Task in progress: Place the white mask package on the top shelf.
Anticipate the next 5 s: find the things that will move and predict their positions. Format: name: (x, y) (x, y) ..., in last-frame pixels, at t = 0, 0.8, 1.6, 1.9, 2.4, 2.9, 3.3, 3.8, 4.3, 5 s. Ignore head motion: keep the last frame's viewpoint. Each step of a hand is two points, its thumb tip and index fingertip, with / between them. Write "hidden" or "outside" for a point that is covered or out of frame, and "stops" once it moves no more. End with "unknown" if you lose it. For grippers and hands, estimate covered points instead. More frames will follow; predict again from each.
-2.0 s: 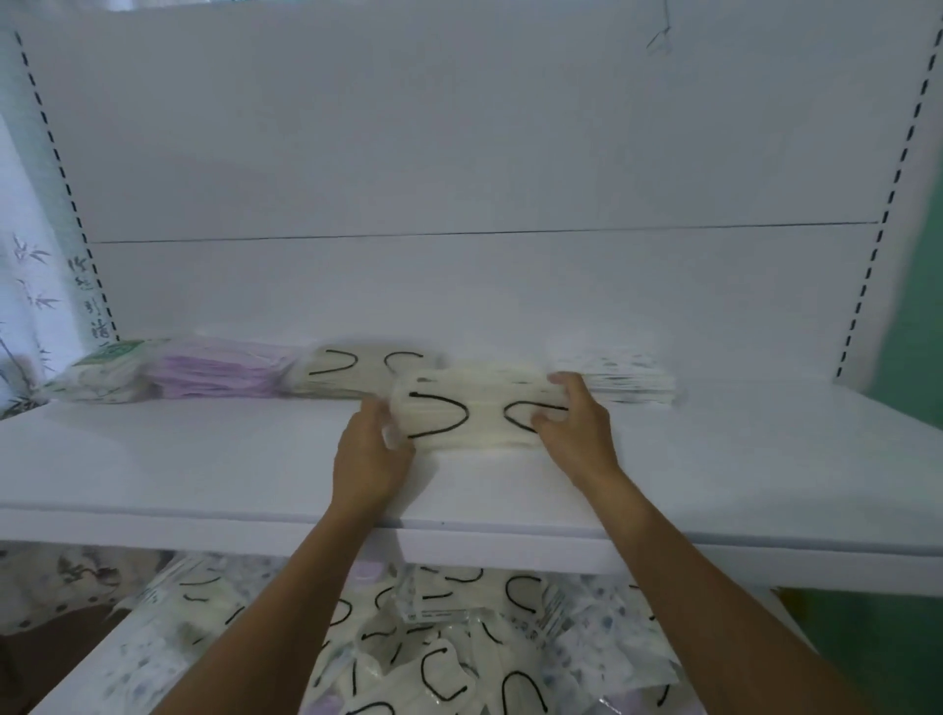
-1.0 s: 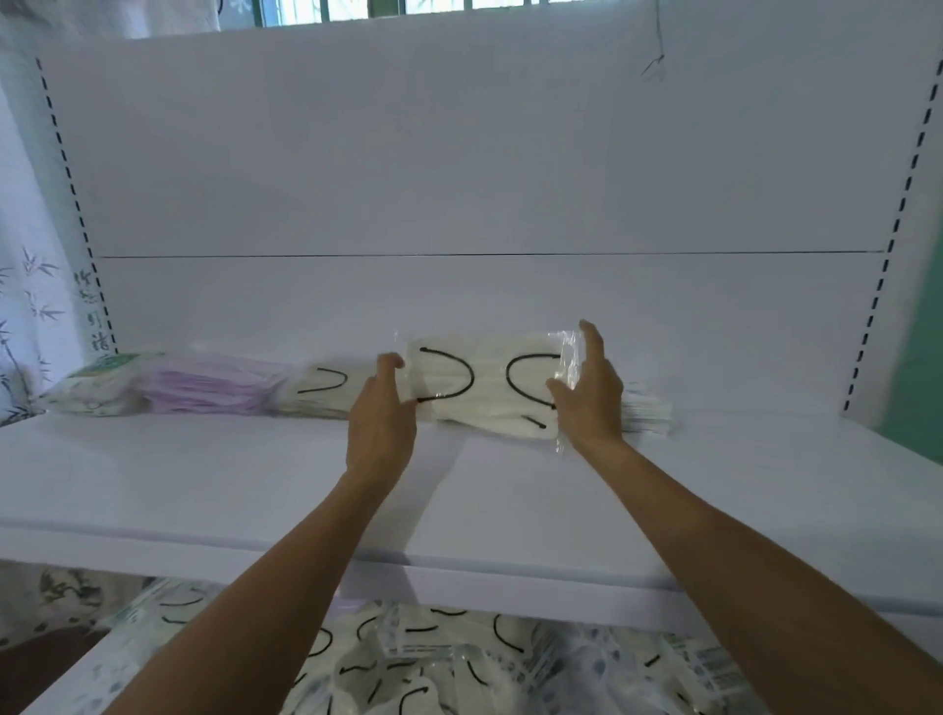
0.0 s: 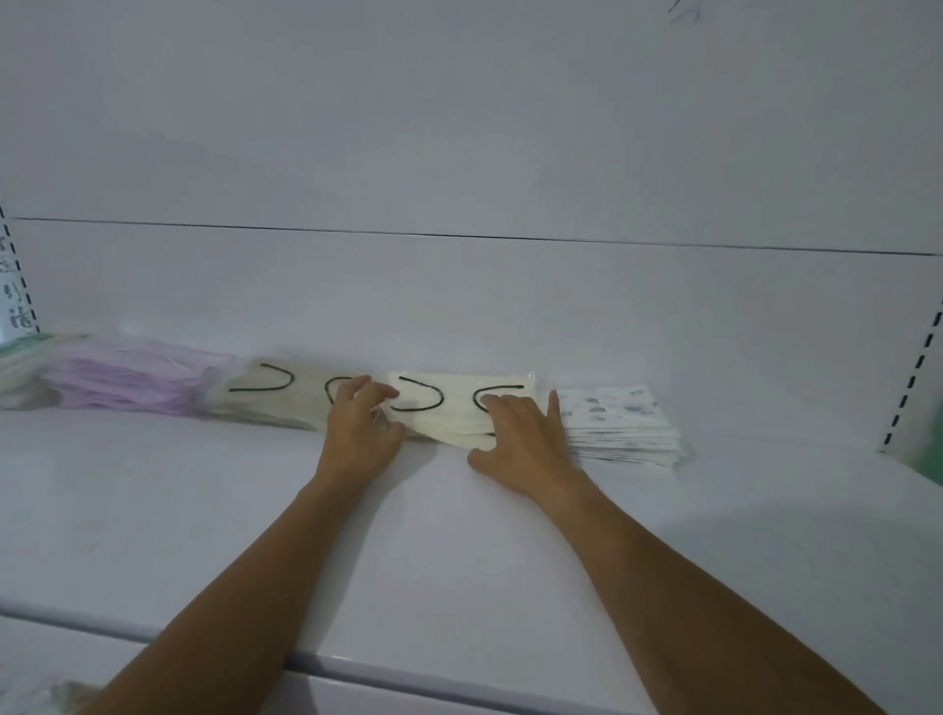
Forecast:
left hand: (391, 425)/(393, 396) (404, 440)/(413, 435) (447, 458)/(453, 427) (432, 436)/(423, 416) (440, 440)/(417, 417) (340, 519)/(350, 492) outside outside outside/(53, 701) outside
right hand: (474, 443)/(482, 390) (521, 438)/(511, 402) (545, 421)/(569, 388) (552, 423)/(545, 380) (507, 444)/(511, 411) (436, 445)/(433, 402) (54, 632)/(59, 562) outside (169, 670)/(177, 648) outside/(243, 669)

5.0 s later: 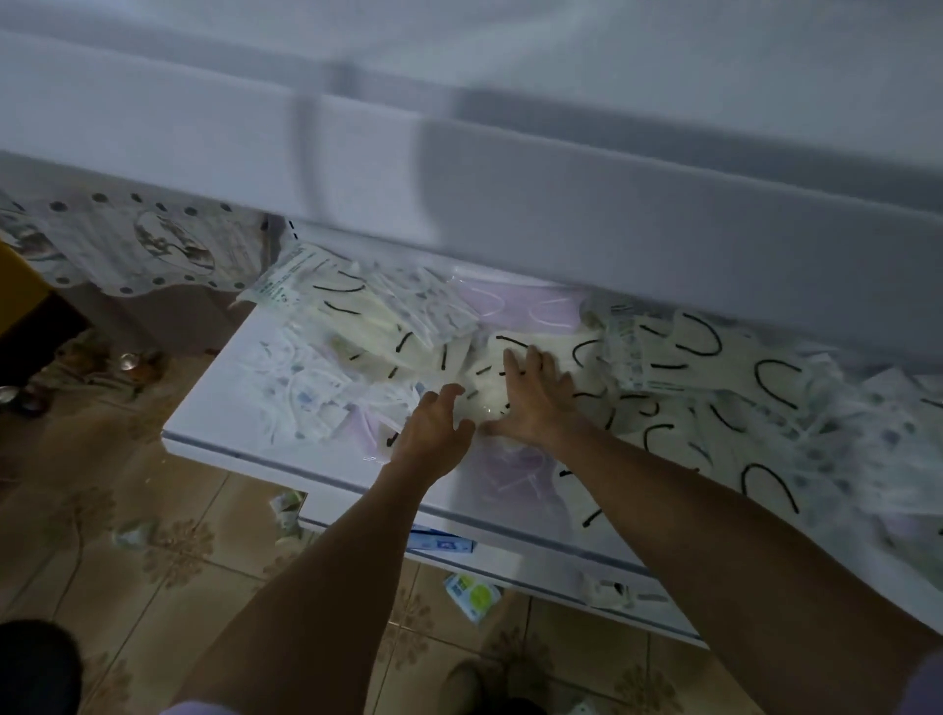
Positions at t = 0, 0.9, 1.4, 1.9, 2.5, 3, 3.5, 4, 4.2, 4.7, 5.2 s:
white mask packages with black ear loops: (508, 369) (464, 376) (359, 393) (392, 420) (377, 418) (405, 414) (403, 422) (296, 423) (49, 424) hidden outside
left hand: (466, 422)/(463, 386) (421, 389)/(388, 379) (294, 438)/(272, 429) (358, 416)/(328, 437) (308, 447)/(286, 449) (340, 399)/(347, 422) (355, 439)/(337, 440) (211, 441)/(185, 421) outside unknown
right hand: (480, 428)/(512, 350) (518, 425)/(519, 384) (548, 380)/(534, 366) (389, 486)/(388, 466) (529, 385)/(522, 377) (368, 497)/(366, 440) (473, 498)/(460, 483) (382, 389)/(426, 368) (129, 389)/(217, 375) unknown

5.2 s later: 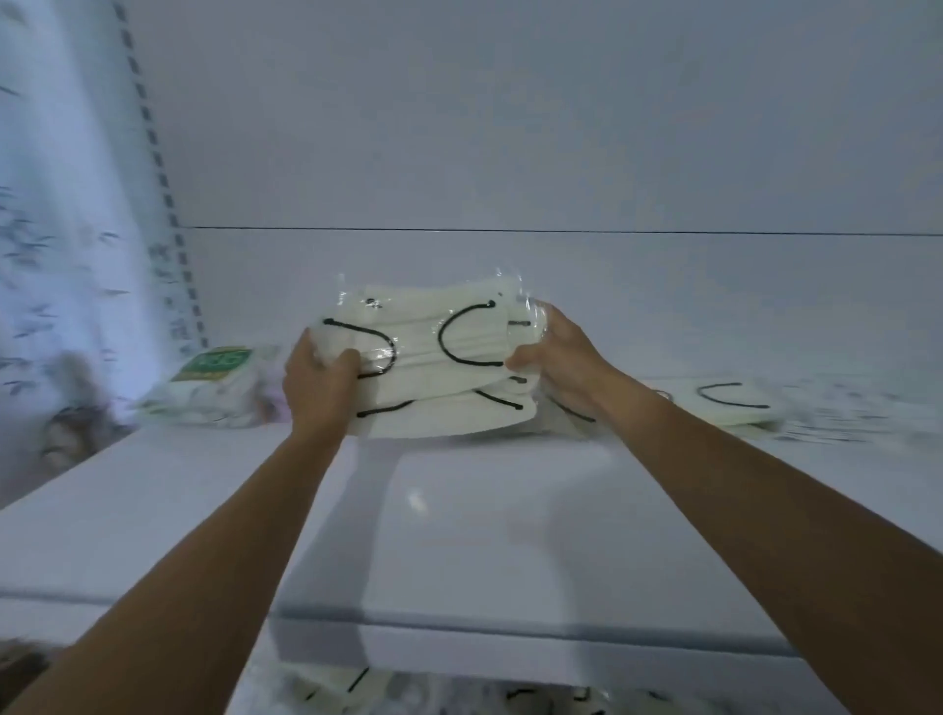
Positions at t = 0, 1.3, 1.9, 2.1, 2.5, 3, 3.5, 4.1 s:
white mask packages with black ear loops: (427, 358) (744, 438) (739, 441) (732, 422) (713, 360) (681, 396) stops
left hand: (356, 351)/(346, 348) (692, 442)/(625, 407) (653, 446)/(647, 401) (648, 415)/(637, 362) (667, 391)/(631, 356) (658, 412)/(617, 390) (666, 411)/(644, 397) outside
right hand: (504, 368)/(504, 316) (819, 480)/(812, 431) (838, 443)/(843, 443) (824, 415)/(842, 364) (780, 359)/(785, 342) (722, 395)/(723, 392) (761, 407)/(755, 374) outside/(918, 693)

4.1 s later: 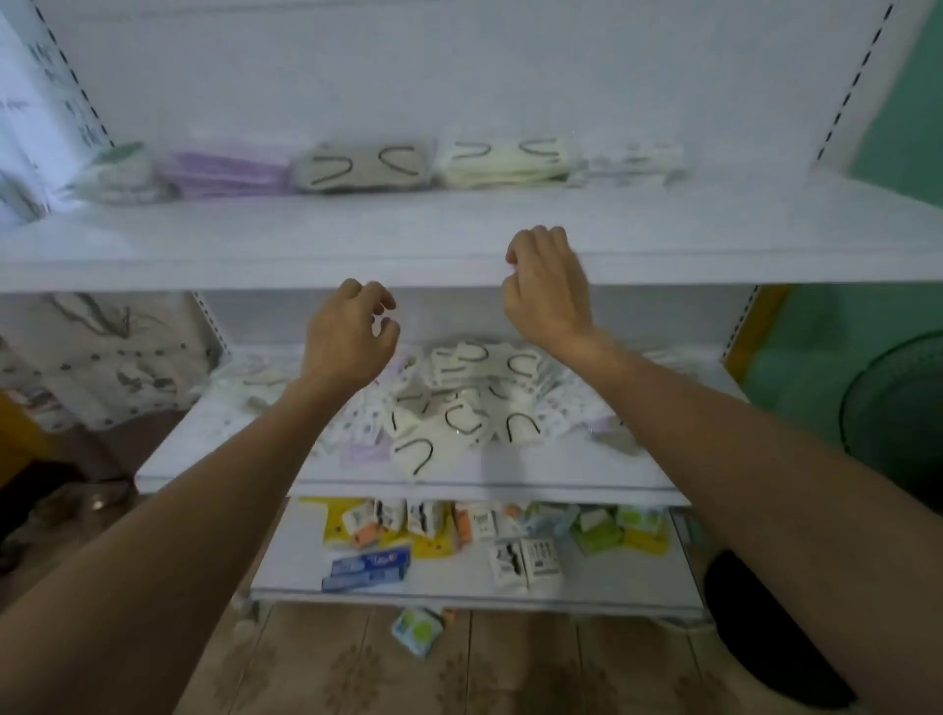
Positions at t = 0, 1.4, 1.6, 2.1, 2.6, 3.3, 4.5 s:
white mask packages with black ear loops: (439, 436) (420, 427) (422, 434) (438, 462) (440, 472) (411, 476) (421, 441)
left hand: (387, 314)/(388, 300) (419, 471)/(407, 451) (405, 463)/(401, 461) (397, 464)/(380, 464) (394, 450)/(391, 468) (375, 484)/(367, 489) (357, 439)/(370, 455)
right hand: (528, 275)/(518, 261) (517, 441)/(513, 429) (484, 423)/(480, 410) (457, 432)/(443, 411) (463, 449)/(448, 437) (458, 456)/(463, 438) (459, 446)/(433, 440)

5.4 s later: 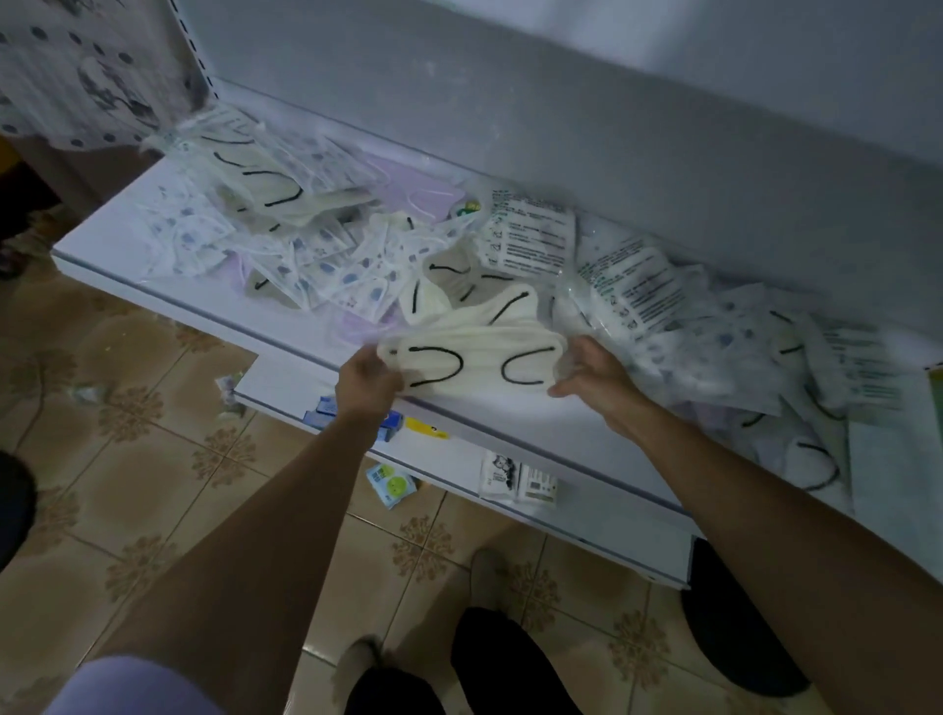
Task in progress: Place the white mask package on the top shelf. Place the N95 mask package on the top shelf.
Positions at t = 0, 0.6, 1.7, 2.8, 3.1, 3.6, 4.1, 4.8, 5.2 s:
white mask packages with black ear loops: (474, 358) (484, 346) hidden outside outside outside outside stops
left hand: (398, 385)/(402, 367) (415, 380)/(396, 344) unknown
right hand: (545, 392)/(552, 349) (541, 366)/(558, 330) unknown

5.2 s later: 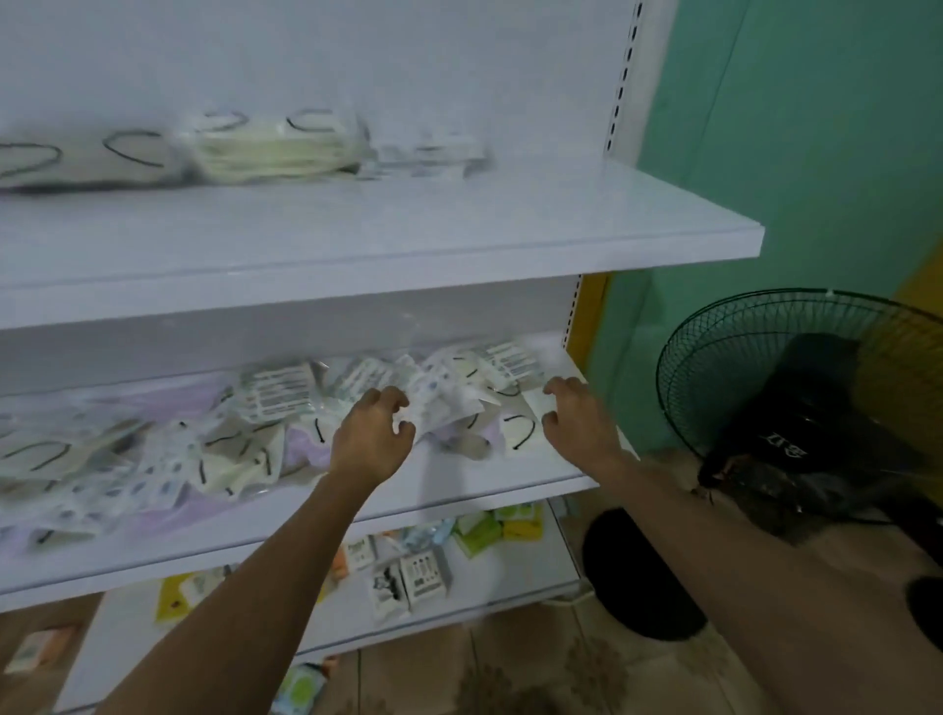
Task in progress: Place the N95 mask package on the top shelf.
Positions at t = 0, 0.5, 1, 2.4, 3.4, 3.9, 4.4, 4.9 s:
N95 mask packages with green label: (514, 363) (514, 363) (458, 347) (234, 474) (134, 450) outside outside outside
left hand: (402, 421)/(401, 403) (447, 430)/(438, 409) (422, 421)/(398, 404) (216, 486)/(182, 487) (88, 518)/(36, 522) outside outside outside
right hand: (555, 412)/(548, 391) (506, 396)/(500, 356) (483, 341)/(459, 325) (365, 431)/(344, 409) (210, 412)/(182, 417) outside outside outside

